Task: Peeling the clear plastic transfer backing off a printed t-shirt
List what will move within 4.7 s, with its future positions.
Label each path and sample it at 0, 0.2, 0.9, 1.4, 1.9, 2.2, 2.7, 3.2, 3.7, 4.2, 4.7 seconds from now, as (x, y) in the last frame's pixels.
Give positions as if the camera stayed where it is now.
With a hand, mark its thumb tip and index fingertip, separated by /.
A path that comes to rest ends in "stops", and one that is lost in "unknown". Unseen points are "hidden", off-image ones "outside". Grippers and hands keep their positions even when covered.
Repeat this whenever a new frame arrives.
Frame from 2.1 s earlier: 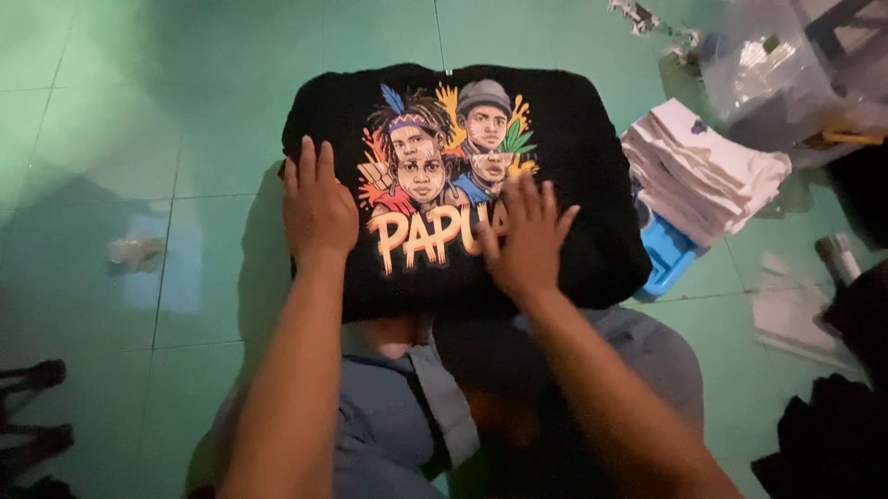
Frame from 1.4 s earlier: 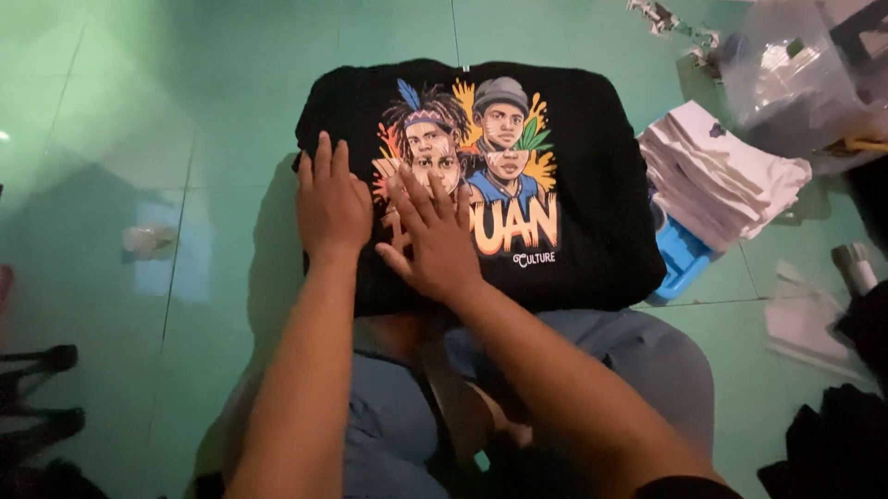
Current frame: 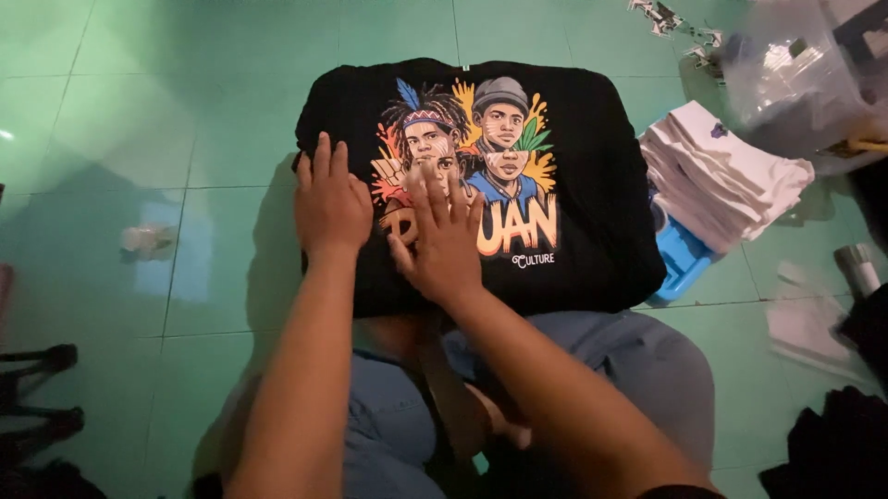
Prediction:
right hand: (390, 236)/(408, 177) (395, 231)/(407, 194) (391, 234)/(405, 183) (392, 241)/(405, 190) (402, 248)/(415, 190) (411, 250)/(424, 182) (411, 250)/(412, 198) (406, 250)/(413, 199) (405, 251)/(412, 196) (404, 250)/(415, 200) (404, 249)/(419, 190)

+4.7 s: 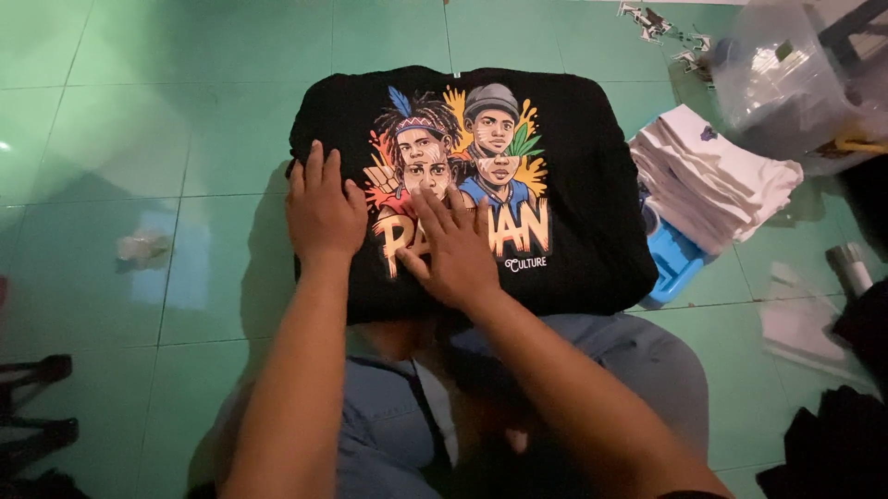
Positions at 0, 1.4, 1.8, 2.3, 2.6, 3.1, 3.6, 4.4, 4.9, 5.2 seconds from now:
left hand: (347, 183)/(333, 154) (357, 215)/(355, 216) (355, 248)/(350, 248) (350, 260)/(345, 252) (349, 256)/(348, 251) (348, 256)/(349, 252) (351, 250)/(349, 247) (332, 165)/(336, 154) (374, 208)/(361, 177) (372, 204)/(361, 178)
right hand: (398, 253)/(412, 194) (534, 216)/(520, 192) (545, 244)/(527, 214) (545, 249)/(530, 216) (542, 245)/(529, 214) (547, 249)/(532, 217) (544, 241)/(529, 211) (511, 162)/(510, 132) (410, 251)/(421, 197) (417, 247)/(426, 195)

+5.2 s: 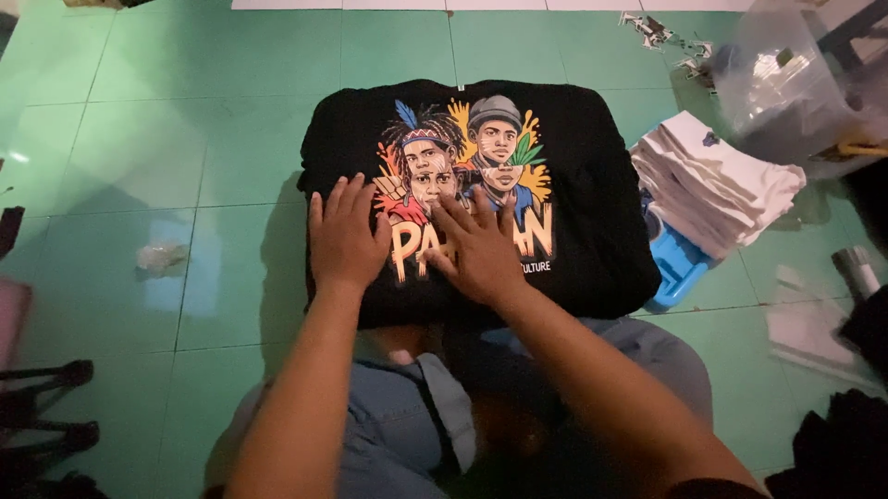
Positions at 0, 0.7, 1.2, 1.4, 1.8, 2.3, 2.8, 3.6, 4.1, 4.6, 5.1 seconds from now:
right hand: (425, 255)/(432, 204) (432, 249)/(448, 189) (440, 250)/(456, 189) (438, 246)/(446, 207) (471, 217)/(472, 192) (464, 217)/(469, 209) (462, 211)/(461, 210) (481, 181)/(478, 174) (458, 241)/(455, 230) (467, 234)/(455, 218) (462, 229)/(456, 226)

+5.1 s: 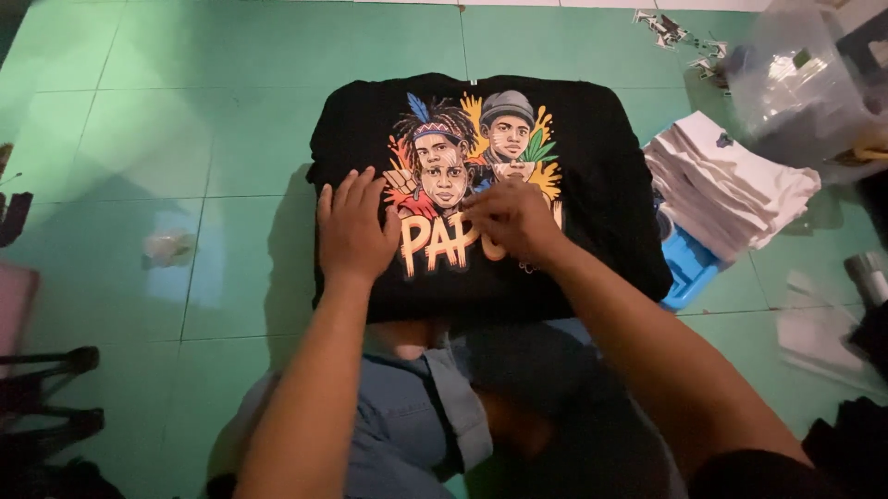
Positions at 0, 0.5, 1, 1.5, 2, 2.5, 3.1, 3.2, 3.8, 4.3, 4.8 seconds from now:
right hand: (472, 222)/(465, 219) (463, 238)/(469, 202) (482, 218)/(473, 188) (515, 203)/(505, 165) (489, 238)/(498, 188) (499, 227)/(522, 172) (500, 221)/(518, 185) (497, 221)/(515, 186) (514, 212)/(545, 167) (517, 217)/(537, 192) (527, 218)/(547, 185)

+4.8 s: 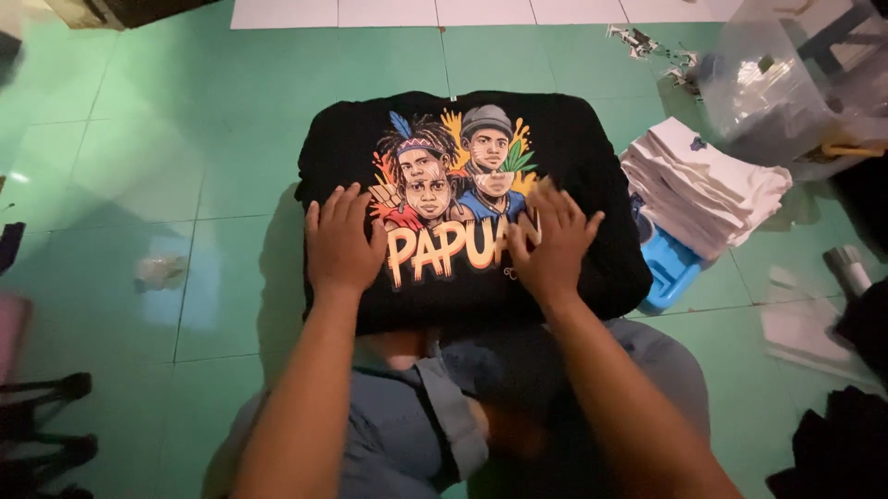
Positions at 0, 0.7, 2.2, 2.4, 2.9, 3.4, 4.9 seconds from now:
left hand: (379, 219)/(368, 198) (380, 222)/(369, 199) (358, 218)/(352, 191) (349, 216)/(346, 190) stops
right hand: (512, 228)/(530, 196) (472, 228)/(493, 179) (427, 261)/(430, 211) (398, 271)/(399, 217) (378, 281)/(374, 229) (384, 278)/(385, 237) (402, 273)/(409, 233)

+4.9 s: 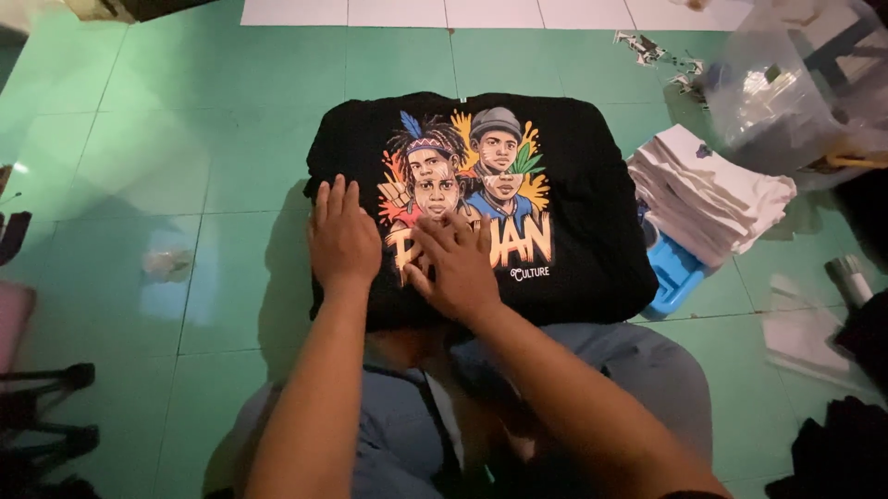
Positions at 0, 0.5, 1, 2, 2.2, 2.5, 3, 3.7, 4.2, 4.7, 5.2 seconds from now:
right hand: (406, 268)/(414, 229) (411, 271)/(420, 221) (417, 270)/(427, 228) (433, 269)/(439, 225) (430, 273)/(437, 227) (433, 273)/(441, 224) (436, 270)/(441, 218) (442, 263)/(452, 219) (448, 267)/(455, 222) (465, 272)/(476, 212) (472, 272)/(473, 226)

